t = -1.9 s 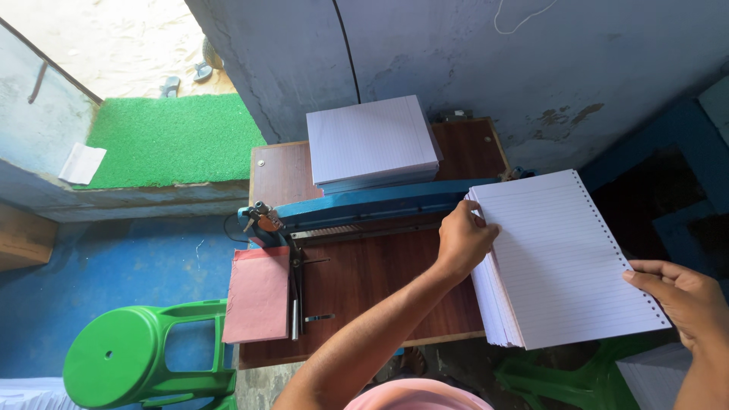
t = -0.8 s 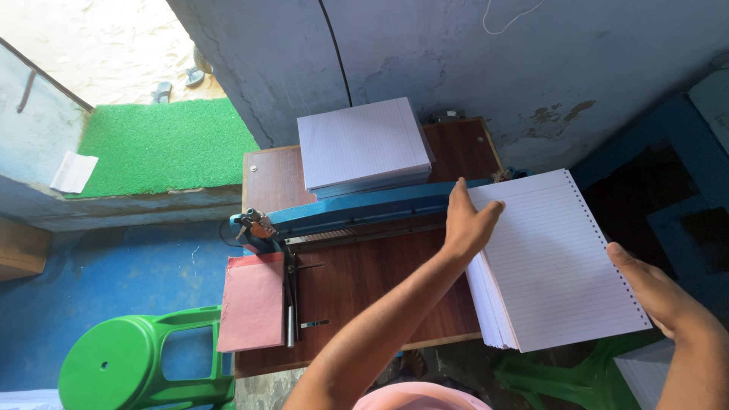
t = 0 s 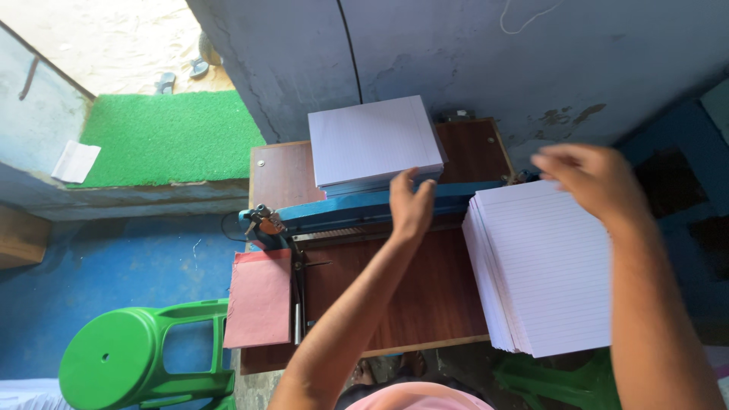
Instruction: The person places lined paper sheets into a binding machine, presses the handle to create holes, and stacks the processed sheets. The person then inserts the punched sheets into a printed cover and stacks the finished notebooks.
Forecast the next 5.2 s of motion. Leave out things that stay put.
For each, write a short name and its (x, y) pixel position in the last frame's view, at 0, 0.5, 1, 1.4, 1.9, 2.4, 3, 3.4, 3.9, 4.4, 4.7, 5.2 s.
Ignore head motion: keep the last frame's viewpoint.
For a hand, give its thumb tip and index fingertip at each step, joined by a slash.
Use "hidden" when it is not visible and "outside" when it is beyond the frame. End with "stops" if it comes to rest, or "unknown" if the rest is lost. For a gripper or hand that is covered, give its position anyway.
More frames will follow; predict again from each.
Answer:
bunch of lined paper sheets: (372, 140) (372, 140) (372, 140) (371, 138) (372, 137) (371, 133) (365, 155) (362, 216) (373, 258) (373, 281) (371, 273) (362, 268)
left hand: (429, 181)/(412, 167) (360, 179)/(363, 161) (357, 190)/(359, 166) (359, 186)/(358, 165) (384, 173)/(391, 174) (342, 163)/(347, 169) (329, 191)/(335, 195) (324, 257)/(330, 254) (333, 305)/(338, 303) (341, 319)/(348, 321) (339, 305)/(346, 303) (331, 296)/(338, 296)
right hand: (543, 165)/(550, 159) (433, 153)/(440, 157) (431, 158)/(438, 160) (430, 146)/(434, 149) (427, 137)/(427, 137) (429, 139)/(430, 137) (427, 184)/(422, 179) (420, 252)/(415, 245) (426, 296)/(421, 291) (427, 307)/(425, 302) (423, 292)/(422, 287) (411, 285)/(413, 276)

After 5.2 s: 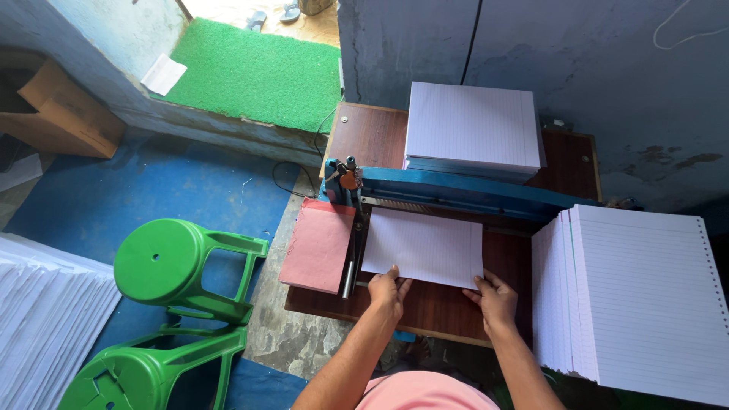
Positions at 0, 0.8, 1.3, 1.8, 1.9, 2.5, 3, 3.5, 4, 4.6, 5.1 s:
bunch of lined paper sheets: (424, 247) (421, 248) (418, 249) (416, 251) (415, 251) (416, 250) (415, 251) (417, 250) (423, 253) (428, 267) (435, 261)
left hand: (394, 263)/(399, 266) (394, 272)/(393, 273) (389, 280)/(392, 278) (386, 279)/(392, 278) (386, 278)/(391, 278) (386, 276)/(391, 276) (385, 276)/(391, 276) (385, 276)/(391, 276) (389, 278)/(395, 279) (425, 326)/(421, 312) (427, 289)/(437, 275)
right hand: (477, 277)/(479, 270) (460, 255)/(474, 257) (468, 251)/(474, 248) (466, 254)/(472, 250) (463, 254)/(473, 250) (460, 255)/(473, 251) (459, 256)/(474, 251) (464, 256)/(473, 248) (476, 270)/(481, 266) (476, 298)/(472, 294) (488, 293)/(488, 288)

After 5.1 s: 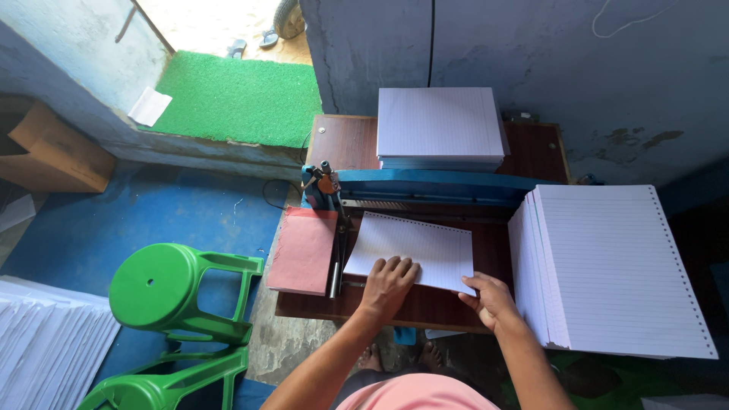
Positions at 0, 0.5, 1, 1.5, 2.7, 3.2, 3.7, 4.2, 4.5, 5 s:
bunch of lined paper sheets: (411, 251) (450, 204) (473, 182) (603, 248) (628, 268) (628, 268) (625, 268) (617, 264) stops
left hand: (406, 278)/(413, 263) (395, 237)/(407, 215) (430, 198)/(434, 199) (561, 246)/(554, 234) (572, 260)/(554, 235) (568, 266)/(555, 234) (565, 256)/(547, 233) (466, 194)/(461, 186) (406, 165)/(405, 157) (369, 147)/(369, 138)
right hand: (465, 277)/(465, 273) (471, 237)/(470, 223) (530, 222)/(528, 211) (661, 267)/(664, 261) (686, 290)/(706, 275) (682, 292)/(706, 277) (678, 283)/(724, 271) (533, 169)/(544, 150) (470, 139)/(472, 123) (439, 156)/(440, 147)

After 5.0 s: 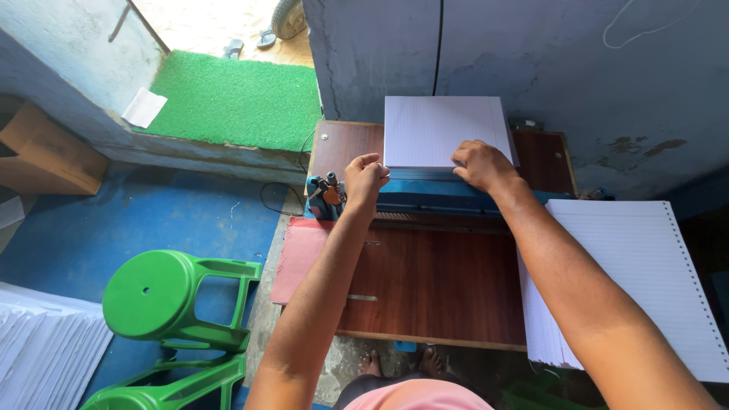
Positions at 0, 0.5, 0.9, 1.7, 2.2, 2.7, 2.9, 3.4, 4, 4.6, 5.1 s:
bunch of lined paper sheets: (445, 131) (445, 129) (444, 128) (446, 127) (445, 127) (447, 127) (448, 126) (445, 128) (454, 118) (434, 196) (422, 268)
left hand: (380, 161)/(379, 152) (371, 157)/(373, 147) (373, 158)/(376, 149) (420, 146)/(417, 149) (426, 143)/(429, 147) (425, 147)/(427, 150) (423, 148)/(427, 150) (421, 149)/(425, 152) (423, 142)/(428, 144) (399, 236)/(403, 237) (392, 305)/(399, 311)
right hand: (451, 170)/(452, 161) (452, 163)/(451, 159) (453, 162)/(454, 160) (457, 159)/(458, 157) (458, 160)/(458, 157) (457, 155)/(459, 146) (471, 153)/(469, 158) (485, 147)/(469, 163) (498, 144)/(496, 148) (480, 238)/(474, 235) (464, 306)/(461, 314)

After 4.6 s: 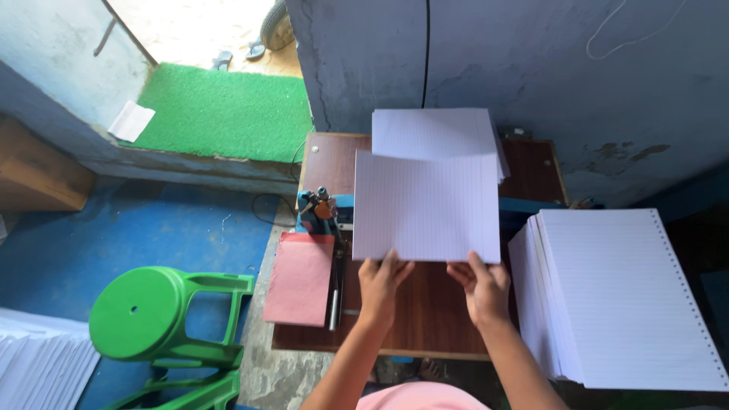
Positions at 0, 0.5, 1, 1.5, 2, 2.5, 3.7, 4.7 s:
bunch of lined paper sheets: (426, 208) (416, 283) (410, 273) (405, 271) (401, 271) stops
left hand: (392, 252)/(396, 252) (387, 322)/(394, 327) (387, 300)/(394, 304) (382, 293)/(389, 296) (377, 294)/(381, 294) (382, 290)/(377, 297) (373, 298)/(376, 304) (372, 295)/(377, 301)
right hand: (473, 252)/(467, 249) (460, 320)/(457, 328) (472, 304)/(473, 298) (465, 302)/(465, 293) (461, 293)/(464, 287) (450, 273)/(458, 266) (440, 273)/(452, 260) (442, 274)/(452, 260)

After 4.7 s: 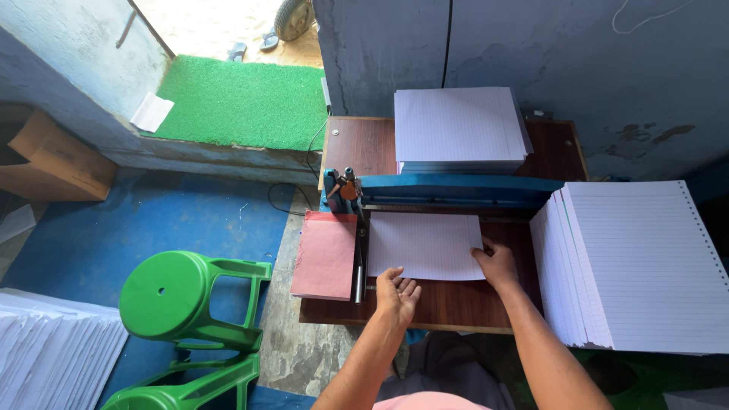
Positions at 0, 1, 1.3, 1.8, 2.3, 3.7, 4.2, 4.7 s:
bunch of lined paper sheets: (425, 246) (432, 248) (435, 256) (445, 261) (456, 243) (701, 264) (698, 267) (688, 265)
left hand: (400, 266)/(402, 274) (401, 279)/(405, 279) (401, 288)/(407, 290) (444, 308)/(449, 283) (431, 261)/(445, 245) (632, 245)/(610, 233) (631, 244)/(601, 221) (627, 243)/(585, 216)
right hand: (468, 246)/(477, 234) (481, 249)/(483, 237) (481, 269)/(480, 263) (493, 277)/(485, 272) (520, 240)/(494, 240) outside outside outside

